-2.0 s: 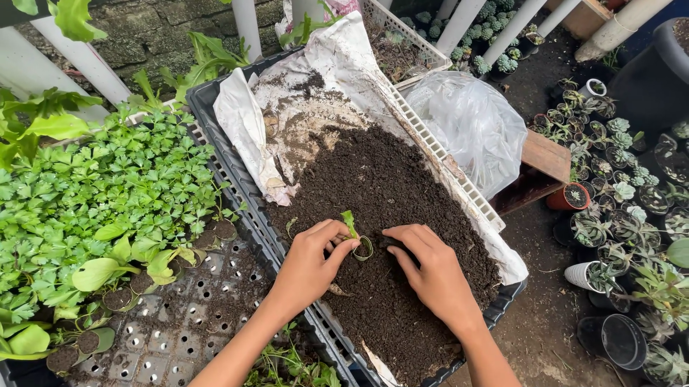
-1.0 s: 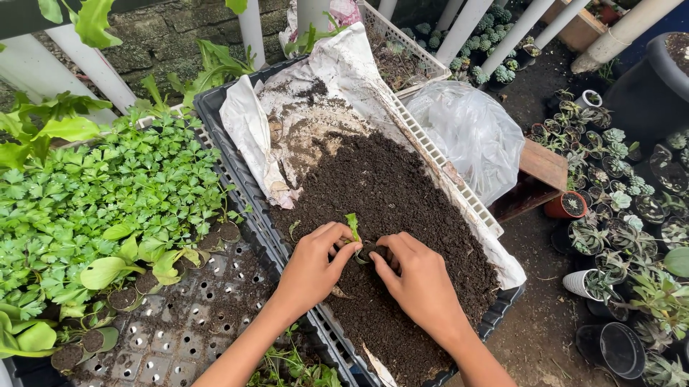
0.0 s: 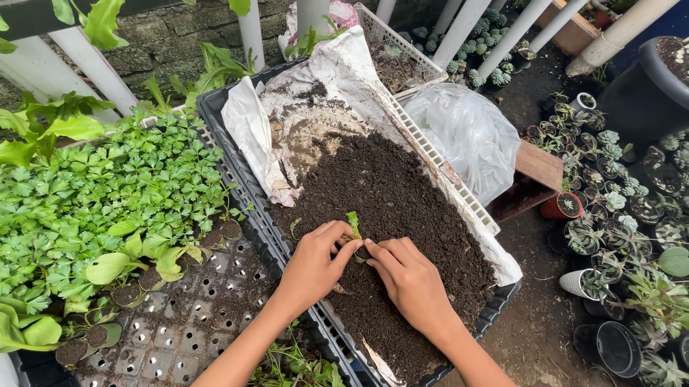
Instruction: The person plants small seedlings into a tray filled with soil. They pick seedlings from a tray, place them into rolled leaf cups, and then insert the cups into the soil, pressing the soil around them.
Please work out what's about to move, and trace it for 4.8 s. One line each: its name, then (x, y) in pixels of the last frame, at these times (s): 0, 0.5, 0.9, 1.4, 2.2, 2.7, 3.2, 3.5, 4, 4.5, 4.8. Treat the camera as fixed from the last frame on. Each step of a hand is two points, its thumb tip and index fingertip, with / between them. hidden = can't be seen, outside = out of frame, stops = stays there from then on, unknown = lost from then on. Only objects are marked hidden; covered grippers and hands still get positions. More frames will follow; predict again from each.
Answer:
small green seedling: (354, 225) (353, 225) (352, 224) (357, 231) (369, 221) (370, 224) (365, 230) (361, 226) (355, 226) stops
left hand: (360, 241)/(358, 244) (359, 241)/(358, 246) (359, 241)/(357, 243) (362, 245)/(357, 249) (358, 246)/(359, 241) (359, 246)/(367, 225) (365, 248)/(370, 244) (361, 247)/(366, 246) (358, 246)/(360, 248) stops
right hand: (370, 262)/(368, 245) (368, 273)/(369, 248) (367, 271)/(368, 245) (369, 273)/(365, 252) (371, 266)/(367, 241) (387, 260)/(379, 226) (390, 262)/(386, 244) (377, 263)/(374, 246) (371, 278)/(370, 253) (372, 281)/(371, 253) (364, 282)/(360, 252)

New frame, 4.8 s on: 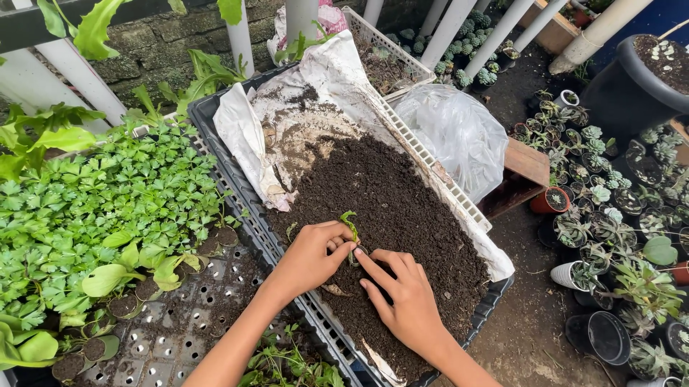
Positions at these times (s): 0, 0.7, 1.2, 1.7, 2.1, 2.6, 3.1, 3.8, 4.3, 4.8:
right hand: (363, 283)/(358, 253) (368, 281)/(357, 253) (373, 279)/(360, 255) (387, 266)/(374, 242) (386, 262)/(378, 246) (364, 265)/(364, 238) (362, 283)/(356, 250) (359, 287)/(358, 248) (362, 286)/(354, 256) (366, 291)/(373, 254)

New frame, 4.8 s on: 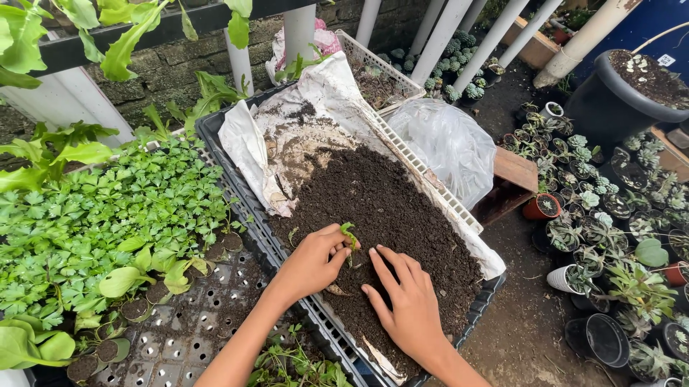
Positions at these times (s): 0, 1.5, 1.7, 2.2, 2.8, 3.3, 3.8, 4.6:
left hand: (349, 249)/(357, 250) (352, 251)/(355, 255) (354, 251)/(354, 251) (352, 251)/(356, 249) (352, 250)/(353, 251) (351, 251)/(353, 253) (350, 251)/(354, 254) (337, 242)/(346, 251)
right hand: (365, 288)/(371, 253) (368, 272)/(368, 246) (370, 266)/(369, 256) (366, 271)/(366, 260) (361, 282)/(360, 253) (359, 288)/(358, 257) (358, 287)/(357, 256) (354, 272)/(359, 252)

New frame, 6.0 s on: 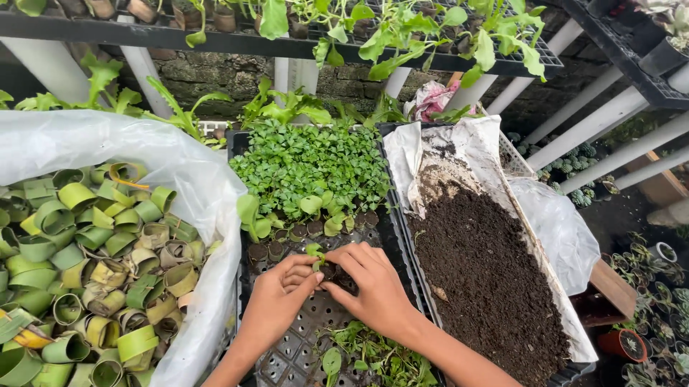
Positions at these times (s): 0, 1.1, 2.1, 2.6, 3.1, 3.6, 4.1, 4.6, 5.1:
small green seedling: (317, 256) (287, 235) (286, 230) (286, 230) (286, 230) (286, 230) hidden hidden hidden
rolled leaf cup with soil: (325, 273) (291, 248) (291, 245) (291, 245) (291, 245) (291, 245) hidden hidden hidden
bright green rolled leaf cup: (137, 345) (137, 345) (137, 345) (137, 345) (137, 345) (137, 345) (137, 345) (137, 345) (110, 346)
left hand: (320, 276)/(319, 263) (289, 284)/(293, 259) (293, 293)/(290, 257) (296, 291)/(289, 253) (294, 287)/(287, 252) (297, 286)/(294, 255) (168, 348)/(181, 308) (105, 374)/(98, 337) (83, 361)/(88, 363)
right hand: (324, 282)/(326, 262) (297, 256)/(299, 241) (301, 269)/(301, 242) (300, 274)/(296, 243) (301, 272)/(292, 244) (301, 278)/(294, 241) (213, 332)/(199, 305) (138, 343)/(110, 327) (96, 343)/(95, 338)

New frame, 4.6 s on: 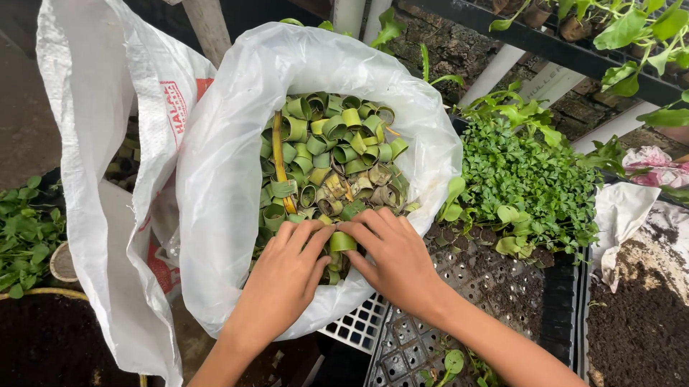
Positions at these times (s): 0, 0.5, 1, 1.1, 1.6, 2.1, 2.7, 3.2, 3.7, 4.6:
bright green rolled leaf cup: (342, 242) (333, 241) (337, 238) (342, 238) (368, 244) (364, 242) (386, 253) (438, 270) (432, 272) hidden
left hand: (327, 259)/(333, 230) (325, 242)/(322, 245) (330, 246)/(331, 251) (338, 247)/(335, 253) (364, 253)/(358, 257) (363, 252)/(359, 256) (386, 269)/(385, 266) (436, 287)/(433, 288) (434, 289)/(429, 287) (306, 269)/(307, 260)
right hand: (348, 250)/(341, 228) (341, 235)/(339, 231) (356, 239)/(357, 231) (355, 249)/(357, 244) (378, 255)/(378, 256) (379, 253)/(376, 246) (395, 260)/(394, 258) (441, 287)/(444, 283) (433, 287)/(433, 285) (331, 259)/(322, 250)

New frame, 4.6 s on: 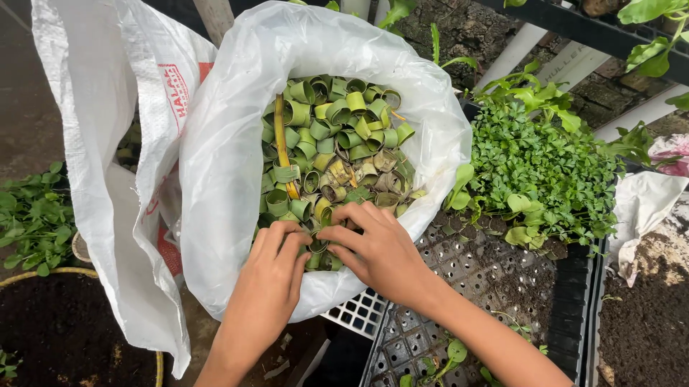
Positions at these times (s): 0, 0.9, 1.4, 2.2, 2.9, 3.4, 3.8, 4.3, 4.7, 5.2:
green rolled leaf cup: (315, 239) (349, 265) (534, 319) outside outside (656, 386) (659, 386) outside stops
round-leaf seedling: (455, 353) (455, 353) (455, 353) (455, 353) (455, 353) (455, 353) (455, 353) (455, 353) (455, 353) (456, 331)
left hand: (306, 254)/(307, 246) (343, 262)/(344, 263) (538, 311)/(524, 321) (665, 379)/(651, 379) (639, 378)/(638, 379) (628, 366)/(646, 378) (639, 374)/(652, 377) (548, 342)/(595, 352) (458, 335)/(468, 333) (449, 350)/(446, 341)
right hand: (332, 245)/(322, 236) (358, 262)/(356, 257) (548, 331)/(544, 298) outside outside outside outside outside outside/(477, 372) (462, 360)/(461, 350)

